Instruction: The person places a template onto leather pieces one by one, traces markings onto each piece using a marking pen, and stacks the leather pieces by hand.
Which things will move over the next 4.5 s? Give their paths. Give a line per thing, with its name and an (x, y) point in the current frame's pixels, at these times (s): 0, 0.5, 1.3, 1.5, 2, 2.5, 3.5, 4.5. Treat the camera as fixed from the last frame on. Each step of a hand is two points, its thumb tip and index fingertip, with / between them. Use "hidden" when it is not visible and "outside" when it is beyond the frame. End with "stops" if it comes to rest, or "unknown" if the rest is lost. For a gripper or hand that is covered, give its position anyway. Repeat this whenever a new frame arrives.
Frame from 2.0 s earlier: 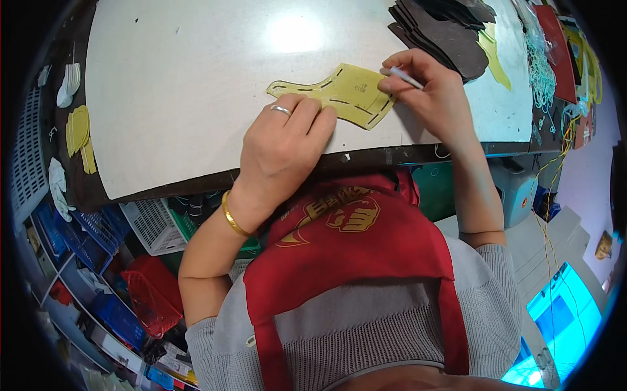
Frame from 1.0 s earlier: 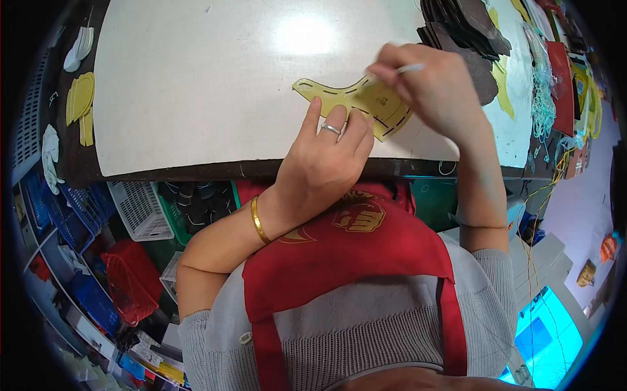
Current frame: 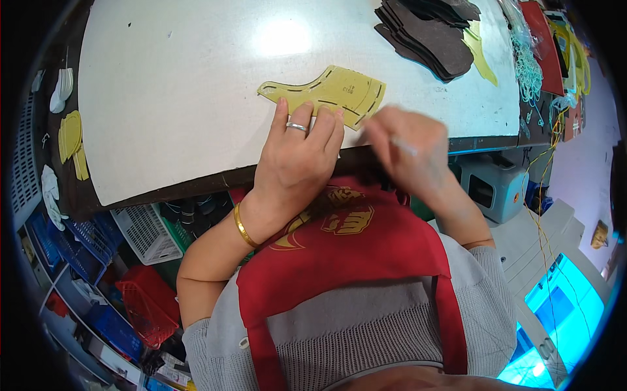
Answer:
yellow slotted template: (331, 96) (333, 97) (342, 78) (361, 70) (365, 76) (328, 99) (329, 95) (324, 96)
white marking pen: (397, 143) (445, 97) (438, 74) (436, 68) (431, 56) (373, 60) (397, 49) (380, 108)
dark brown leather piece: hidden hidden outside outside (330, 103) (299, 92) hidden hidden
left hand: (327, 139)/(335, 111) (325, 141)/(334, 115) (324, 104)/(324, 104) (323, 70)/(331, 64) (317, 141)/(323, 117) (332, 161)/(318, 118) (321, 138)/(334, 109) (329, 142)/(334, 116)
right hand: (365, 119)/(380, 122) (385, 97)/(394, 99) (352, 87)/(362, 67) (386, 73)/(394, 52) (412, 58)/(406, 53) (353, 78)/(352, 70) (377, 66)/(382, 56) (355, 100)/(369, 95)

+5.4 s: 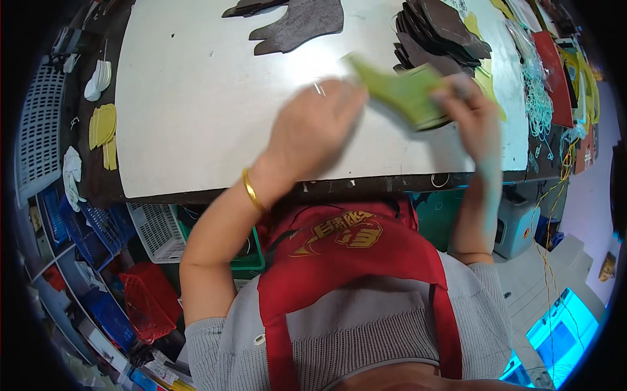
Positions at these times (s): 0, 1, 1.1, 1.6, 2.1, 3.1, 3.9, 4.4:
yellow slotted template: (404, 92) (349, 130) (348, 130) (351, 130) (344, 134) (350, 128) (346, 130) (368, 128)
white marking pen: (458, 91) (391, 106) (405, 99) (428, 100) (359, 109) (457, 176) (441, 352) (405, 119)
dark brown leather piece: (427, 125) (449, 74) stops
dark brown leather piece: (309, 22) (356, 155) hidden hidden hidden hidden hidden (391, 144)
left hand: (344, 102)/(348, 88) (337, 173)/(334, 143) (329, 163)/(335, 138) (342, 171)/(355, 144) (351, 174)/(352, 149) (350, 170)/(366, 144) (347, 166)/(363, 144) (352, 145)/(362, 133)
right hand: (437, 93)/(435, 87) (380, 113)/(381, 103) (386, 116)/(386, 102) (406, 97)/(407, 93) (334, 110)/(346, 103) (384, 174)/(397, 166) (359, 326)/(385, 277) (399, 117)/(400, 110)

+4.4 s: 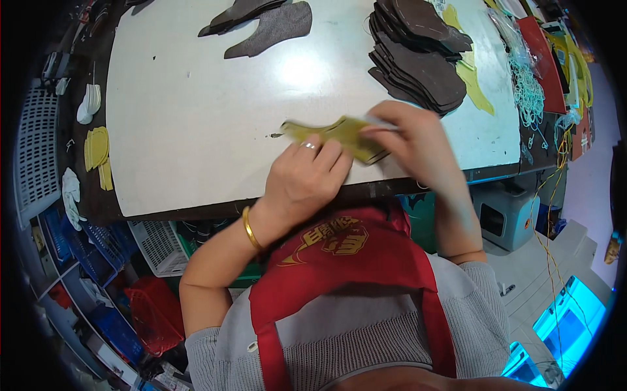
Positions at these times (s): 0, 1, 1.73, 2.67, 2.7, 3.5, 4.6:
yellow slotted template: (345, 137) (325, 138) (327, 138) (325, 139) (324, 140) (351, 111) (434, 79)
white marking pen: (382, 124) (362, 116) (401, 93) (363, 149) (372, 149) hidden hidden
dark brown leather piece: (359, 156) (396, 80) (396, 80) (396, 80) (396, 80) hidden hidden
dark brown leather piece: (276, 27) hidden hidden hidden hidden hidden (431, 63)
dark brown leather piece: hidden hidden hidden hidden hidden outside (291, 13)
left hand: (331, 156)/(339, 142) (329, 192)/(317, 157) (327, 179)/(332, 149) (337, 181)/(336, 158) (336, 181)/(335, 158) (353, 144)/(348, 139) (321, 27)/outside
right hand: (374, 123)/(377, 116) (347, 118)/(350, 109) (378, 90)/(380, 87) (345, 145)/(355, 140) (352, 145)/(363, 141) (383, 73)/(382, 74) (477, 83)/(466, 78)

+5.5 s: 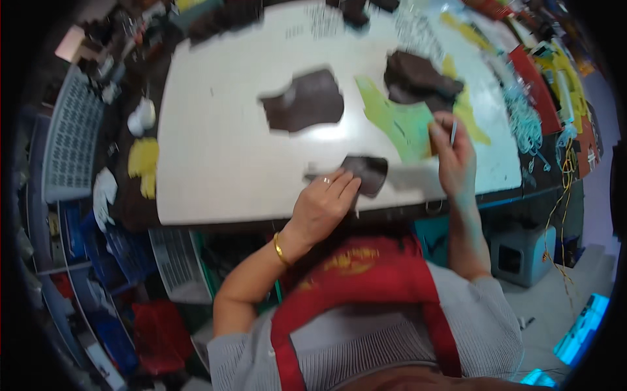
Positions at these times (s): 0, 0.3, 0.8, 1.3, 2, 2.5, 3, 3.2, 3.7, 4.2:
yellow slotted template: (400, 125) (349, 175) (351, 178) (349, 178) (328, 181) (344, 178) (351, 176) (348, 172) (424, 129) (348, 173)
white marking pen: (454, 132) (386, 152) (385, 156) (388, 159) (342, 175) (374, 177) (409, 166) (401, 175) (458, 124) (389, 151)
dark brown leather piece: (359, 174) (355, 195) hidden hidden hidden hidden hidden hidden (419, 142) (422, 119)
dark brown leather piece: (309, 110) (309, 110) (309, 110) (309, 110) (309, 110) (309, 110) (309, 110) (309, 110) (313, 121) (345, 192)
left hand: (341, 188)/(351, 172) (349, 219)/(344, 195) (345, 211)/(342, 190) (349, 212)/(353, 189) (358, 217)/(357, 192) (352, 215)/(360, 191) (353, 214)/(365, 189) (351, 211)/(362, 186) (333, 153)/(329, 137) (344, 216)/(341, 188)
right hand: (429, 126)/(424, 122) (370, 158)/(369, 152) (373, 159)/(374, 151) (382, 157)/(385, 153) (324, 175)/(334, 166) (354, 182)/(365, 177) (384, 167)/(395, 171) (377, 172)/(381, 173) (453, 124)/(453, 124) (369, 155)/(367, 151)

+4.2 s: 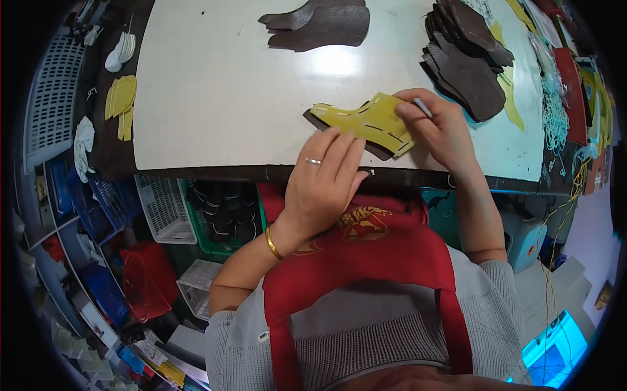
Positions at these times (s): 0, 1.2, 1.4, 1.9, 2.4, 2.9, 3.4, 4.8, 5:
yellow slotted template: (369, 122) (366, 130) (352, 133) (363, 130) (368, 131) (364, 126) (419, 105) (362, 131) (362, 129)
white marking pen: (423, 108) (458, 109) (374, 107) (420, 112) (453, 131) (406, 86) hidden (403, 119) (417, 105)
dark brown leather piece: (364, 147) hidden hidden hidden hidden hidden hidden (446, 99) (446, 99)
left hand: (356, 173)/(360, 141) (362, 175)/(364, 144) (365, 179)/(368, 152) (364, 166)/(370, 145) (360, 160)/(374, 142) (361, 154)/(367, 143) (379, 109)/(373, 104) (356, 173)/(352, 145) (343, 160)/(355, 140)
right hand: (400, 107)/(396, 100) (428, 93)/(424, 87) (349, 107)/(350, 109) (377, 113)/(390, 111) (423, 125)/(427, 134) (407, 97)/(407, 94) (447, 97)/(445, 88) (392, 119)/(395, 108) (402, 121)/(406, 110)

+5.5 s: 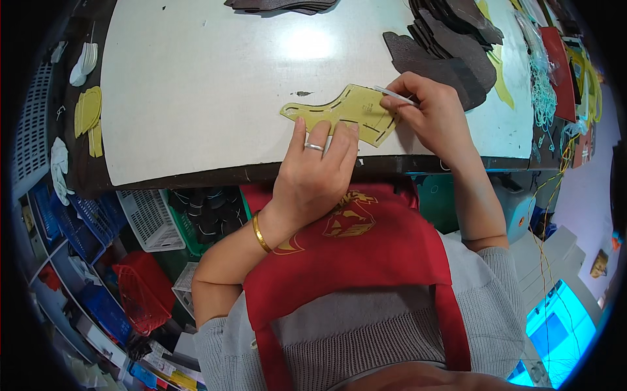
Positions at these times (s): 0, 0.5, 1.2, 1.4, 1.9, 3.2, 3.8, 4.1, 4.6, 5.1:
yellow slotted template: (348, 112) (341, 116) (327, 116) (348, 114) (352, 113) (392, 76) (330, 112) (332, 111) (336, 110) (310, 114)
white marking pen: (395, 96) (357, 74) (337, 92) (382, 69) (455, 111) (471, 82) (365, 93) (391, 84) (414, 59) (314, 85)
dark brown leather piece: hidden hidden hidden hidden hidden (341, 110) (343, 138) hidden hidden hidden
left hand: (343, 154)/(351, 125) (352, 160)/(354, 137) (355, 158)/(351, 138) (351, 158)/(353, 133) (349, 156)/(361, 131) (311, 139)/(324, 120) (327, 158)/(320, 131) (312, 144)/(324, 123) (331, 155)/(333, 125) (336, 160)/(333, 129)
right hand: (386, 100)/(391, 95) (326, 84)/(330, 89) (309, 104)/(319, 94) (354, 85)/(364, 79) (404, 110)/(413, 112) (440, 67)/(432, 55) (352, 97)/(353, 81) (371, 97)/(374, 83) (386, 64)/(387, 59) (291, 93)/(304, 85)

